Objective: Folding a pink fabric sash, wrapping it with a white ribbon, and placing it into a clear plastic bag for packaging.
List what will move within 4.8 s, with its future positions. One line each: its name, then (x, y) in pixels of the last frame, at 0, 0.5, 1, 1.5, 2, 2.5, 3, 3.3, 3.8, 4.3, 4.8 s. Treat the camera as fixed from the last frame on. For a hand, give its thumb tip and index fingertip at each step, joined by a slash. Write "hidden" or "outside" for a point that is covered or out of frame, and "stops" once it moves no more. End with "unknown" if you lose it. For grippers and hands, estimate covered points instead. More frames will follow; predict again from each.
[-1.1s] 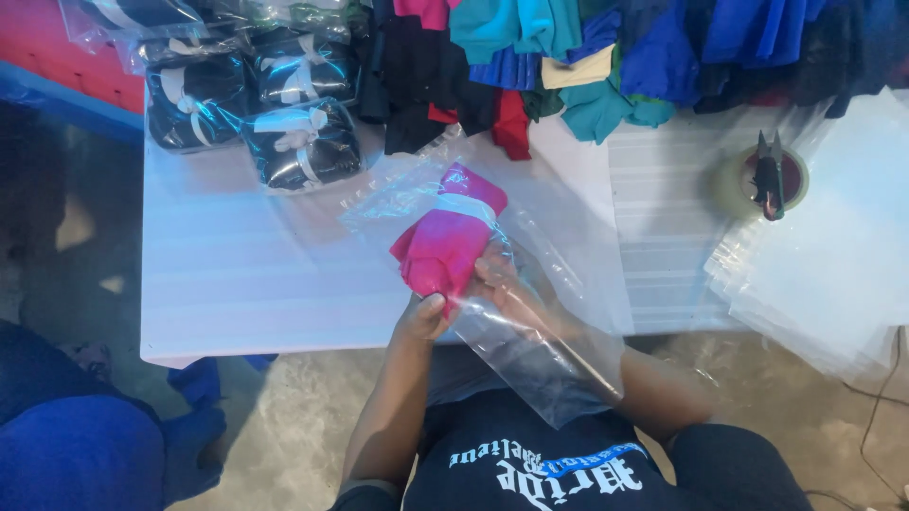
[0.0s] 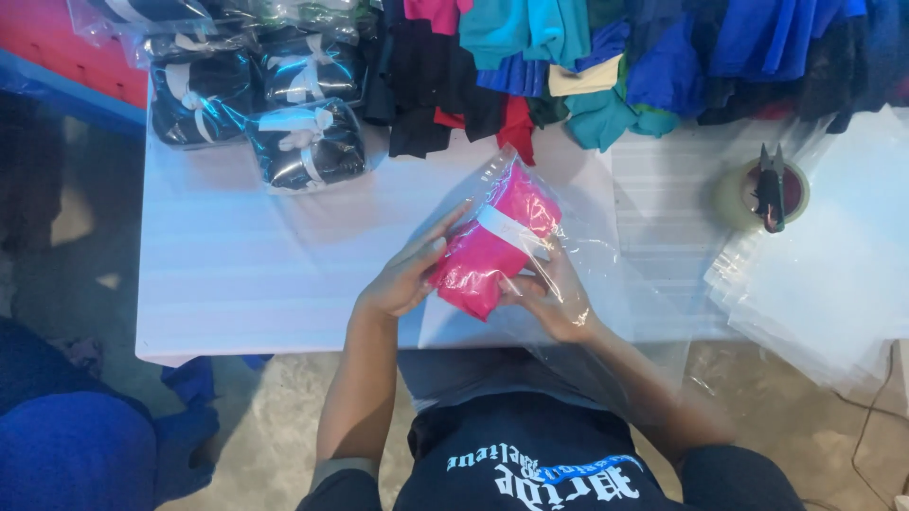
pink fabric bundle with white ribbon: (494, 241) (489, 250) (474, 261) (465, 237) (518, 242) (500, 242) (420, 253) (343, 233) (321, 223) (320, 233) (327, 227)
clear plastic bag: (557, 287) (577, 292) (583, 292) (539, 134) (529, 119) (499, 147) (386, 154) (295, 135) (279, 140) stops
left hand: (447, 242)/(472, 201) (480, 289)/(485, 231) (483, 288)/(486, 254) (449, 254)/(460, 213) (464, 252)/(450, 208) (435, 216)/(451, 214) (336, 227)/(358, 213) (243, 211)/(264, 201) (230, 194)/(248, 180) (233, 183)/(246, 175) (209, 119)/(204, 87)
right hand: (510, 279)/(523, 229) (512, 288)/(511, 236) (514, 302)/(489, 248) (865, 192)/(828, 147) (572, 225)/(572, 205) (558, 199)/(538, 203) (470, 216)/(454, 205) (382, 188)/(370, 180) (368, 167)/(359, 130) (346, 172)/(340, 122) (326, 103)/(310, 33)

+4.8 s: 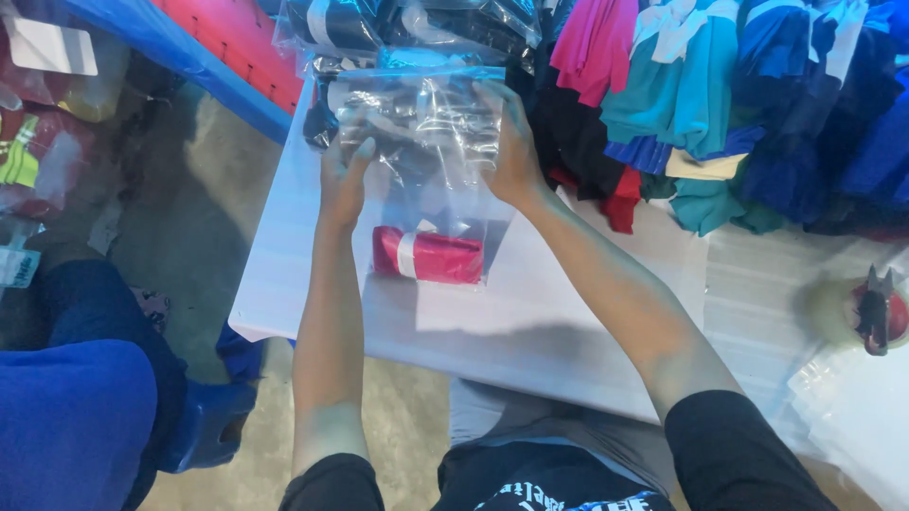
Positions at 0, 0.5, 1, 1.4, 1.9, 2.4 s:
clear plastic bag: (423, 173) (433, 172) (436, 173) stops
left hand: (370, 142)/(369, 114) (381, 108)/(384, 96) (382, 123)/(377, 107) (398, 113)/(388, 94) (398, 117)/(378, 88) (410, 177)/(405, 160)
right hand: (466, 146)/(476, 89) (460, 129)/(487, 77) (509, 160)/(487, 141) (506, 150)/(480, 126) (513, 161)/(483, 129) (506, 174)/(517, 149)

